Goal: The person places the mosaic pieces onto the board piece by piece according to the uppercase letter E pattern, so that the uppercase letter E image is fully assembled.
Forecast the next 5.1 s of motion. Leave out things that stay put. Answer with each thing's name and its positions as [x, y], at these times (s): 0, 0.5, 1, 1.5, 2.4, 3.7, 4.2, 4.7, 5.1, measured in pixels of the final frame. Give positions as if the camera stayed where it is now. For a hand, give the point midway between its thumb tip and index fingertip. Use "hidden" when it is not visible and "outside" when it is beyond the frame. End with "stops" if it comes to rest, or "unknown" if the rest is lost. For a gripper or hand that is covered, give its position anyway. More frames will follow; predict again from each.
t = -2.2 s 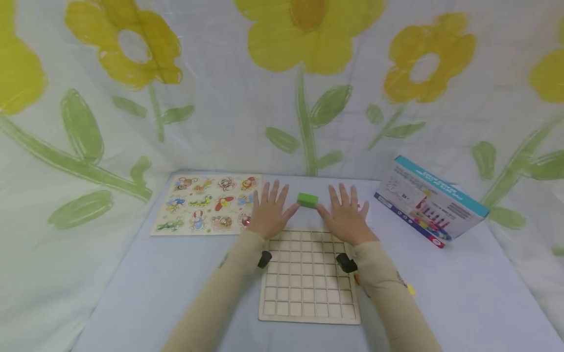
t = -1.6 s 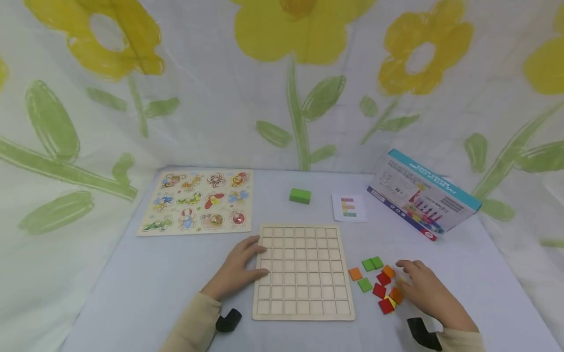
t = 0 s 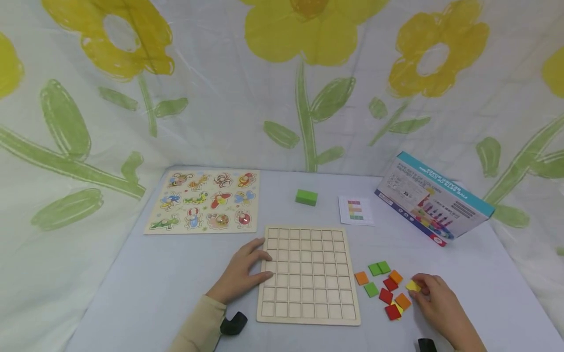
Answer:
yellow square tile: [412, 286] [367, 258] [300, 243] [294, 245] stops
green square tile: [383, 267] [383, 267] [383, 267] [383, 267] [383, 267] [383, 265] [383, 264] [350, 247] [312, 245]
right hand: [409, 287] [363, 263] [298, 246] [290, 248] [295, 241] [377, 266] [380, 268] [348, 253] [310, 248]

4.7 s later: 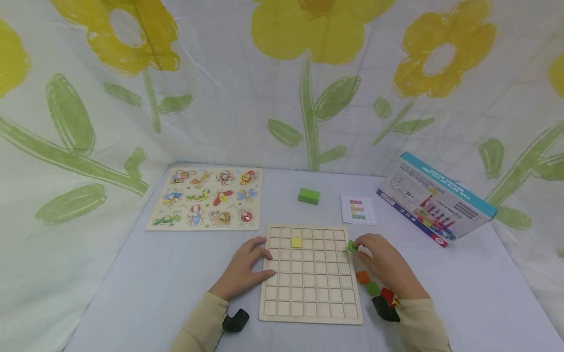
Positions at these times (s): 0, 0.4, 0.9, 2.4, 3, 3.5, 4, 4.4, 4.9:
green square tile: [352, 246] [314, 244] [309, 243] stops
orange square tile: [397, 276] [397, 276] [397, 276] hidden [398, 274] [396, 269] [391, 263] [352, 248] [320, 243]
right hand: [350, 253] [312, 246] [306, 246] [378, 265] [392, 276] [390, 274] [387, 269] [352, 255] [319, 247]

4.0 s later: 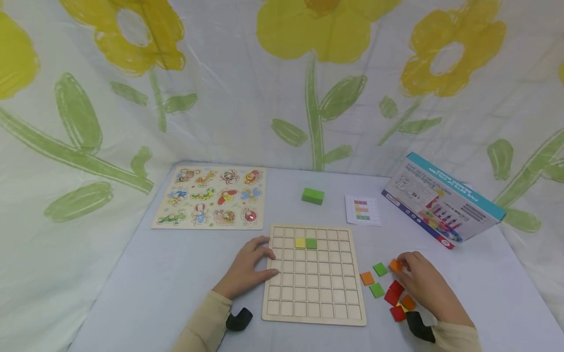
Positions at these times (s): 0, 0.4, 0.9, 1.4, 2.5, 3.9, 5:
orange square tile: [396, 265] [356, 249] [324, 243] stops
red square tile: [397, 287] [397, 287] [397, 287] [397, 287] [397, 287] [397, 282] [326, 255]
right hand: [392, 270] [356, 256] [323, 248] [320, 246] [381, 283] [394, 290] [326, 261]

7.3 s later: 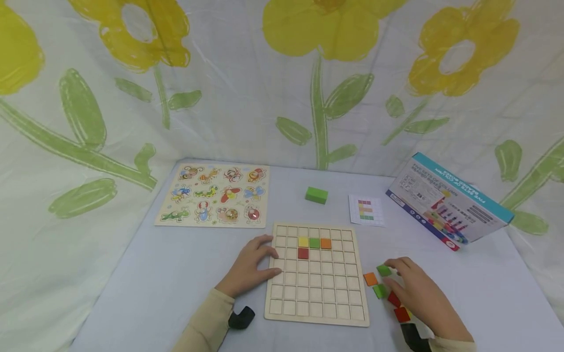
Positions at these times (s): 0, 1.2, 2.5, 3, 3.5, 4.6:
orange square tile: hidden [413, 294] [304, 266] stops
right hand: [378, 274] [406, 298] [300, 269] [298, 270] [309, 267] [378, 276]

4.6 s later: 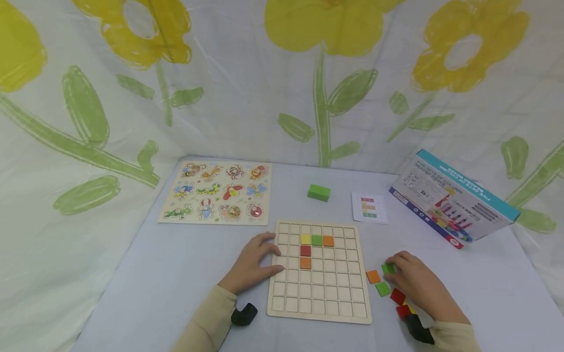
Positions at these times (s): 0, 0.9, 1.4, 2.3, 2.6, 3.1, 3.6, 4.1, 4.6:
green square tile: [389, 268] [355, 261] [319, 264] stops
green square tile: [382, 288] [382, 288] [382, 288] [382, 288] [382, 287] [382, 285] [384, 283] [363, 278] [334, 267]
right hand: [381, 274] [353, 267] [317, 268] [318, 268] [349, 268] [374, 287] [380, 287] [361, 284] [332, 271]

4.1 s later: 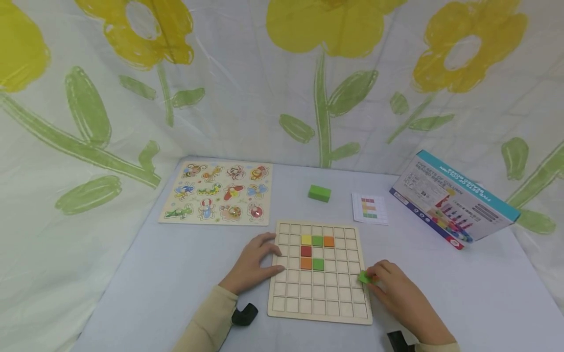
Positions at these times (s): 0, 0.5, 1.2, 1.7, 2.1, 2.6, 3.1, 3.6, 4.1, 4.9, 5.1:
green square tile: [364, 278] [335, 267] [329, 264] [330, 265] [330, 265] [330, 265] [330, 265] [330, 265] hidden hidden hidden
red square tile: hidden hidden hidden hidden [406, 310] [405, 305] [404, 304] [357, 286] [314, 278] [304, 276] [304, 276]
yellow square tile: [412, 311] [412, 311] [412, 311] [412, 309] [412, 308] [400, 299] [401, 300] stops
right hand: [362, 284] [333, 271] [327, 269] [360, 279] [393, 304] [391, 305] [397, 308] [354, 296] [311, 285] [300, 279] [301, 279]

